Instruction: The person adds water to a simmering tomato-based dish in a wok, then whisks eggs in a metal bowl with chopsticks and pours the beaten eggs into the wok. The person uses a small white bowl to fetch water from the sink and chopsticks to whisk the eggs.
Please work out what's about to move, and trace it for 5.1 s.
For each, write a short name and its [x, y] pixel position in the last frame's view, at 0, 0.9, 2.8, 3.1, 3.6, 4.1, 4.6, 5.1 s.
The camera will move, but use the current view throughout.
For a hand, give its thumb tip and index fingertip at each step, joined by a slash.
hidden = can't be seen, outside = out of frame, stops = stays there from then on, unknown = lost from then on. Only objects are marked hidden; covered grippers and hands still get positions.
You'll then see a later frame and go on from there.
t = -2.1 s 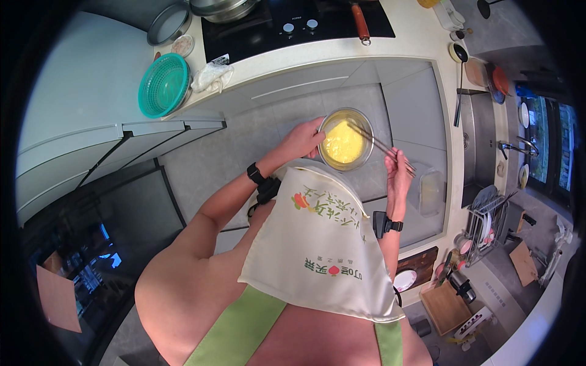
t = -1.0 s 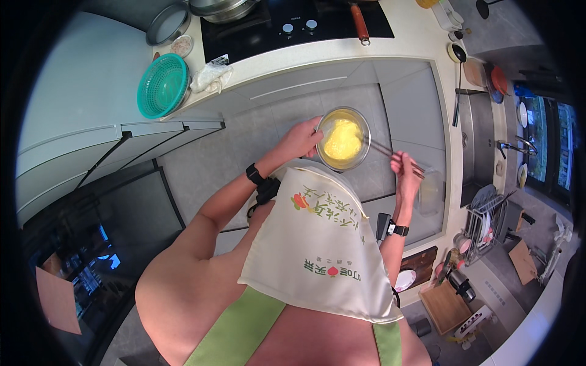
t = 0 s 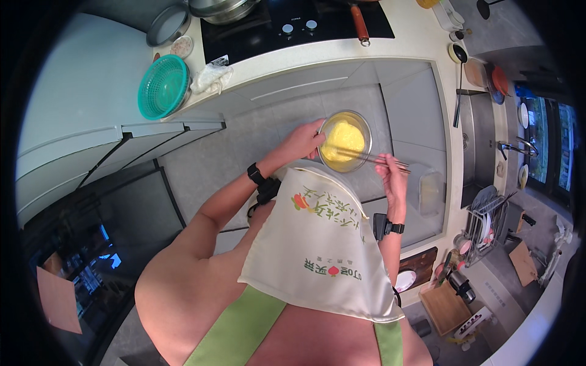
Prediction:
metal mixing bowl: [345, 141] [341, 137] [412, 54] [410, 47] [418, 36] stops
pair of brown chopsticks: [368, 157] [385, 155] [438, 67] [430, 56] [430, 45] stops
left hand: [323, 137]/[331, 127] [320, 132]/[326, 124] [389, 57]/[388, 53] [391, 50]/[388, 49] [391, 53]/[384, 55] [313, 76]/[313, 81] [310, 41]/[303, 27] [317, 38]/[304, 36]
right hand: [391, 155]/[384, 154] [401, 153]/[394, 153] [441, 81]/[434, 78] [437, 71]/[430, 69] [440, 60]/[432, 60] [462, 62]/[456, 63] [405, 5]/[403, 6] outside

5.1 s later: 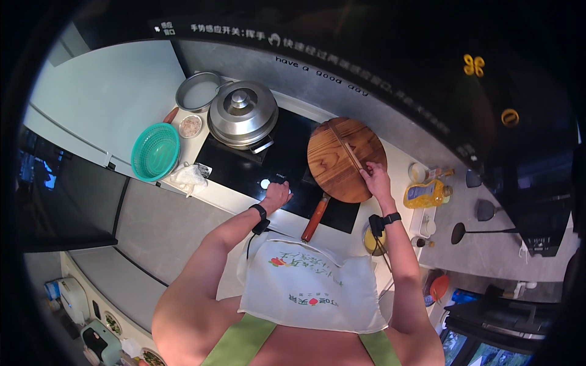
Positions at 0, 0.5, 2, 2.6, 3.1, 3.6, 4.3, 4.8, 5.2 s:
metal mixing bowl: [374, 240] [374, 240] [374, 240] [374, 240] [374, 240] [375, 233] [366, 265] [334, 217] [340, 173]
pair of brown chopsticks: [384, 255] [384, 255] [384, 255] [384, 255] [384, 255] [383, 247] [385, 278] [366, 232] [367, 206]
round wooden wok lid: [346, 159] [347, 161] [353, 344] [357, 345] [371, 343] stops
left hand: [292, 196]/[284, 187] [308, 208]/[300, 219] [282, 202]/[285, 221] [326, 252]/[318, 255] [351, 229]/[346, 228] [356, 229]/[354, 223] [342, 244]/[340, 246] [310, 188]/[307, 190] [325, 151]/[320, 153]
right hand: [362, 171]/[367, 163] [356, 161]/[358, 157] [348, 346]/[349, 349] [361, 343]/[359, 347] [391, 269]/[394, 268] [386, 257]/[382, 258] [389, 269]/[386, 265] [376, 225]/[371, 221] [378, 204]/[374, 200]

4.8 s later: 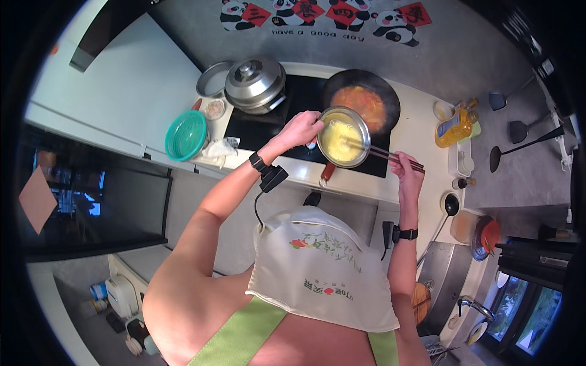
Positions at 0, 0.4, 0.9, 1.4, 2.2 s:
metal mixing bowl: [343, 137] [344, 101] [365, 86] [371, 79] [337, 75]
pair of brown chopsticks: [385, 155] [380, 129] [402, 112] [399, 106] [373, 97]
left hand: [321, 122]/[320, 128] [330, 91]/[328, 95] [349, 79]/[344, 83] [355, 71]/[348, 78] [323, 69]/[315, 72]
right hand: [401, 155]/[396, 153] [398, 133]/[393, 131] [412, 116]/[408, 114] [408, 109]/[404, 108] [382, 97]/[379, 97]

